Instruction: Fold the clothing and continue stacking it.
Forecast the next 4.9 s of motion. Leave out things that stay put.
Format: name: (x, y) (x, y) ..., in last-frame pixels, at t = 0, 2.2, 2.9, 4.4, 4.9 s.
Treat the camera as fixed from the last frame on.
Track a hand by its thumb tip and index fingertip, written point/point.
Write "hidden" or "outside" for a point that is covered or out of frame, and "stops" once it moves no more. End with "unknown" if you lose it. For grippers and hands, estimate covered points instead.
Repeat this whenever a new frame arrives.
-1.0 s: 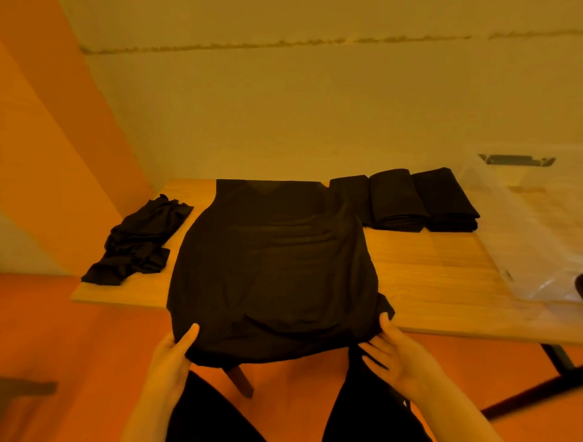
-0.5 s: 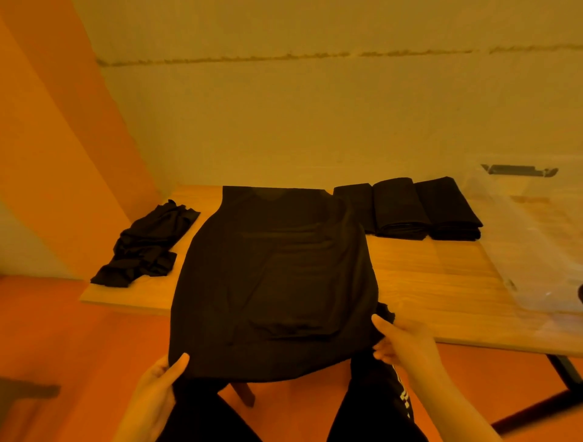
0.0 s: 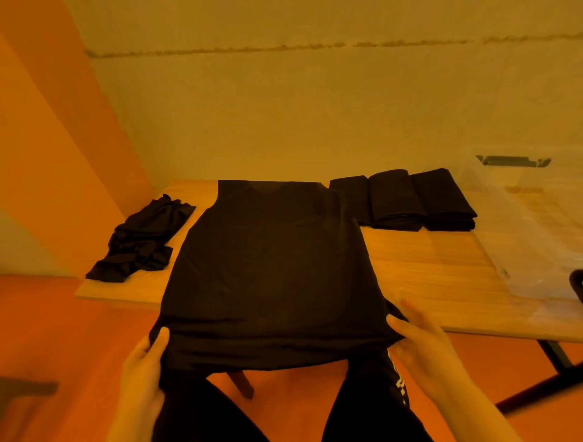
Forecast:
black sleeveless shirt: (273, 278) (271, 234) (270, 239) (266, 264) (265, 229)
left hand: (168, 323)/(174, 315) (159, 231)/(166, 218) (173, 263)/(177, 258) (76, 203)/(81, 234) (190, 166)/(177, 163)
right hand: (382, 318)/(389, 297) (394, 186)/(388, 186) (388, 212)/(377, 205) (391, 179)/(390, 183) (327, 145)/(335, 139)

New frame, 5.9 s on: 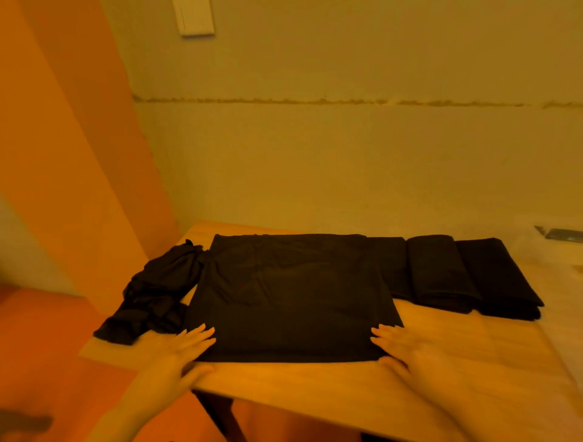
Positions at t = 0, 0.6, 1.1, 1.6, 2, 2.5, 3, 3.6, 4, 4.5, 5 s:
black sleeveless shirt: (293, 299) (290, 273) (295, 201) (339, 270) (345, 304) (347, 307) (345, 311) (335, 342) (338, 341) (324, 334) (327, 332)
left hand: (214, 363)/(227, 338) (174, 285)/(186, 283) (144, 115)/(153, 125) (171, 110)/(175, 118) (260, 220)/(264, 223) (282, 241)/(279, 231) (276, 329)/(263, 291) (268, 364)/(239, 322) (286, 277)/(277, 258) (286, 277)/(277, 256) (281, 350)/(273, 306)
right hand: (379, 360)/(360, 329) (393, 280)/(382, 266) (447, 101)/(439, 114) (495, 94)/(493, 108) (419, 216)/(421, 226) (409, 227)/(410, 215) (424, 385)/(400, 328) (383, 373)/(383, 330) (394, 267)/(400, 247) (352, 290)/(359, 260) (377, 359)/(369, 315)

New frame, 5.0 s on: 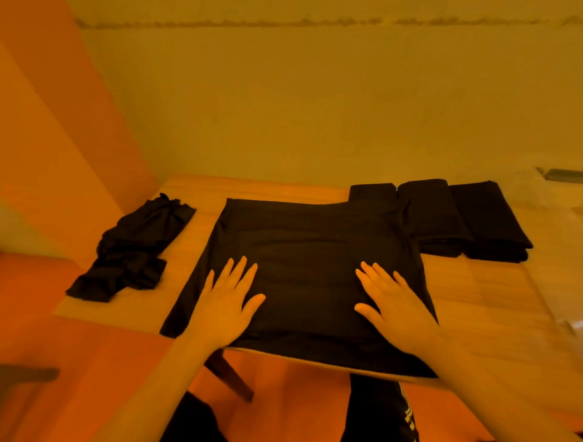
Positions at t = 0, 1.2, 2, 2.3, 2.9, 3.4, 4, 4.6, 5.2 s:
black sleeveless shirt: (310, 281) (313, 295) (303, 304) (303, 295) (304, 265) (306, 288) (317, 320) (316, 320) (320, 310)
left hand: (261, 299)/(255, 258) (186, 334)/(215, 331) (162, 337)/(165, 352) (172, 286)/(182, 293) (220, 235)/(213, 224) (246, 310)/(244, 264) (226, 259)/(220, 251) (208, 262)/(200, 262) (212, 241)/(202, 235)
right hand: (359, 304)/(354, 262) (407, 366)/(381, 344) (427, 366)/(418, 379) (411, 295)/(399, 288) (380, 243)/(376, 217) (375, 325)/(355, 279) (390, 282)/(400, 260) (417, 298)/(423, 285) (428, 273)/(430, 258)

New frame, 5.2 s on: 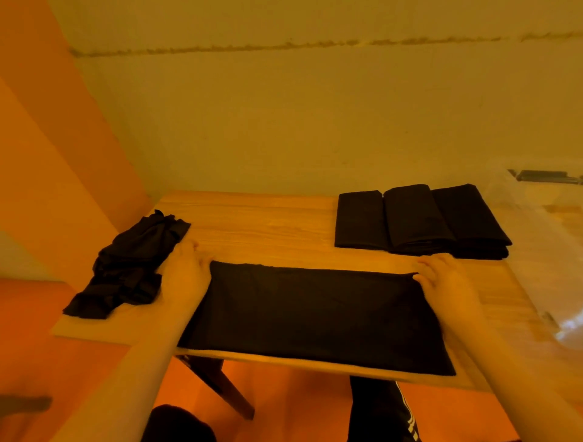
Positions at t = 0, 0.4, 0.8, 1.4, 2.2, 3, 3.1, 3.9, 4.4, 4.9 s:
black sleeveless shirt: (315, 315) (312, 310) (320, 309) (306, 303) (293, 293) (297, 298) (296, 296) (295, 289) (305, 307) (292, 276)
left hand: (207, 253)/(197, 248) (265, 287)/(247, 261) (271, 255)/(263, 228) (281, 251)/(267, 229) (323, 417)/(325, 388) (299, 381)/(312, 364) (297, 364)/(306, 354) (258, 283)/(271, 287) (255, 293)/(269, 299) (243, 227)/(248, 231)
right hand: (416, 274)/(418, 260) (372, 305)/(357, 268) (410, 351)/(384, 291) (348, 335)/(332, 284) (351, 362)/(337, 342) (367, 375)/(362, 373) (363, 347)/(354, 342) (341, 265)/(333, 287) (345, 281)/(325, 280) (297, 221)/(297, 213)

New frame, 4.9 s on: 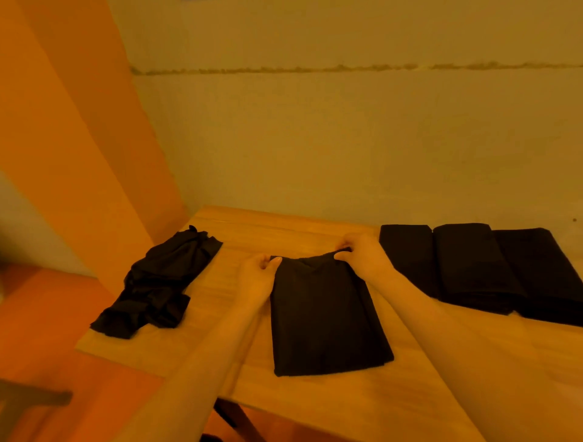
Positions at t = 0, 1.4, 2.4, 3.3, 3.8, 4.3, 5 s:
black sleeveless shirt: (325, 314) (328, 317) (330, 310) (324, 310) (333, 330) (329, 324) (325, 321)
left hand: (277, 255)/(282, 260) (345, 233)/(344, 237) (339, 238)/(329, 234) (298, 323)/(292, 331) (299, 285)/(294, 298) (292, 264)/(289, 277) (317, 296)/(298, 266)
right hand: (335, 253)/(336, 244) (343, 307)/(344, 305) (373, 301)/(382, 303) (339, 316)/(343, 282) (341, 275)/(342, 254) (341, 260)/(343, 264) (323, 287)/(328, 259)

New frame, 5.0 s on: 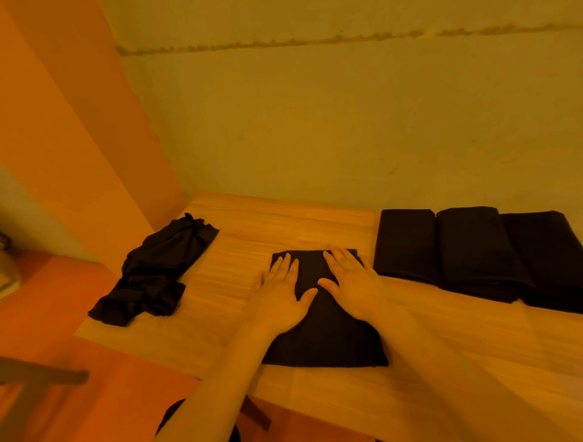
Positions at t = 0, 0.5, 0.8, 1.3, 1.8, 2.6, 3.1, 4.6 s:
black sleeveless shirt: (321, 310) (319, 315) (320, 311) (322, 298) (323, 290) (321, 293) (320, 295) (323, 288)
left hand: (312, 284)/(294, 254) (300, 403)/(304, 338) (288, 369)/(289, 335) (283, 261)/(287, 261) (306, 282)/(295, 254) (277, 291)/(271, 288) (282, 297)/(278, 297) (273, 271)/(276, 256)
right hand: (319, 276)/(325, 247) (340, 370)/(324, 311) (349, 357)/(341, 329) (355, 267)/(355, 259) (361, 286)/(368, 268) (359, 290)/(361, 292) (351, 288)/(356, 289) (362, 269)/(360, 279)

